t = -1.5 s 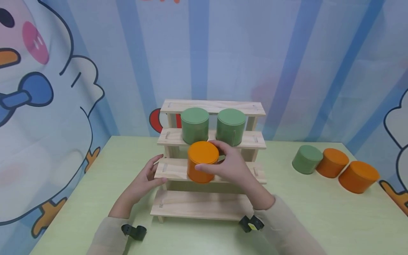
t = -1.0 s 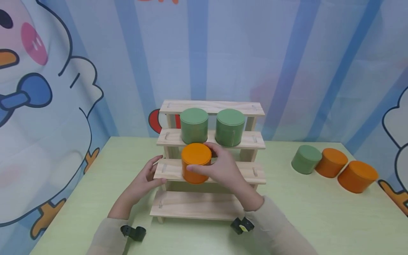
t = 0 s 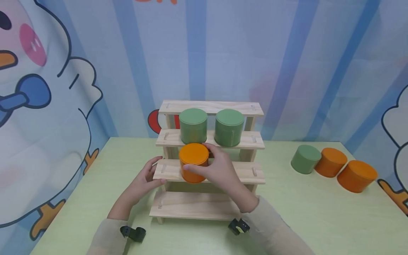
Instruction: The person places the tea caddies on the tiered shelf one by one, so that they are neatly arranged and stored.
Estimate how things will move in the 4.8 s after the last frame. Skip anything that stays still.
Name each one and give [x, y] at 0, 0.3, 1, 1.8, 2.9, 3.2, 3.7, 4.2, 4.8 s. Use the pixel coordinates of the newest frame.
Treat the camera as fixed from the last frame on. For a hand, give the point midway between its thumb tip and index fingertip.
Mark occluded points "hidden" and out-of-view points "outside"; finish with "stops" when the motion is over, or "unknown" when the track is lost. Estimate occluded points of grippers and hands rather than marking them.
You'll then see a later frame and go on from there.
right hand: [192, 153] [196, 154] [237, 147] [315, 138] [362, 151] [362, 155] [363, 160] [359, 164] [350, 166]

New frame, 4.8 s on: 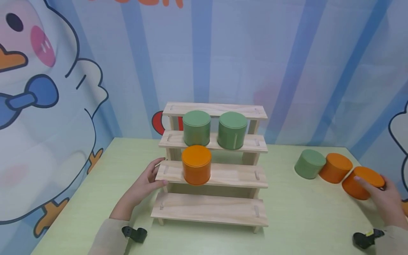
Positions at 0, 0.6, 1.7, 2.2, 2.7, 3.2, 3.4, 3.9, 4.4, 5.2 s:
orange tea caddy: [363, 183] [363, 183] [374, 178] [376, 167] [362, 156] [338, 150] [327, 151] [299, 155] [271, 159] [242, 165]
right hand: [355, 172] [354, 173] [365, 168] [363, 160] [351, 147] [329, 141] [319, 141] [293, 145] [267, 148] [237, 156]

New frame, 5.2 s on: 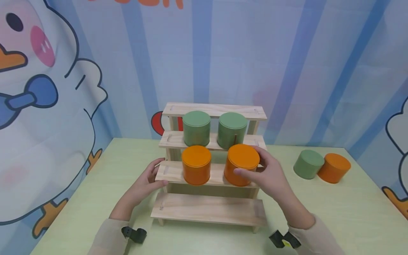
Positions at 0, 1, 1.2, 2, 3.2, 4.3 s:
orange tea caddy: [242, 165] [232, 167] stops
right hand: [237, 156] [228, 157] [227, 158] [227, 157] [293, 140] [343, 140]

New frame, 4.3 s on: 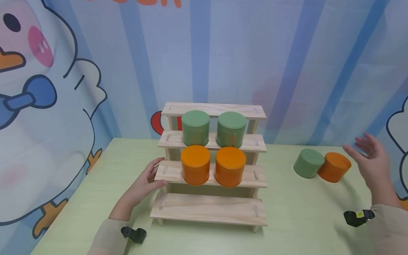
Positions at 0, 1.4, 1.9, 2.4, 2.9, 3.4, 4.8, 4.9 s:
orange tea caddy: [335, 167] [335, 167] [334, 167] [335, 167] [336, 167] [338, 167] [343, 149] [339, 150]
right hand: [343, 139] [337, 156] [333, 158] [328, 160] unknown

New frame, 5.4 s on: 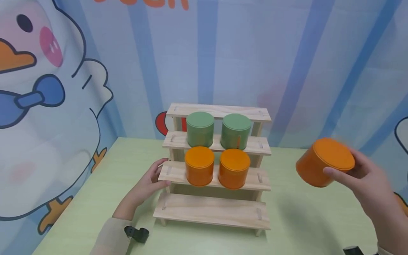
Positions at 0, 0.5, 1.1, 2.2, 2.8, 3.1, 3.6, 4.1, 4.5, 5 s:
orange tea caddy: [324, 162] [288, 178] [246, 195] [205, 205] [199, 207] stops
right hand: [319, 153] [285, 168] [243, 182] [203, 194] [198, 195] [197, 194] [196, 193] [197, 193] [204, 195] [234, 186]

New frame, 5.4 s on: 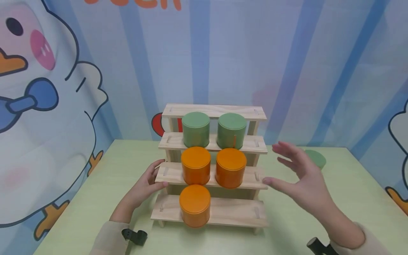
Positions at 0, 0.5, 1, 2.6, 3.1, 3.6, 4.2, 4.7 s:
green tea caddy: [314, 161] [314, 161] [314, 161] [310, 164] hidden hidden [311, 152] [305, 153]
right hand: [265, 158] [297, 135] [311, 134] [304, 155] unknown

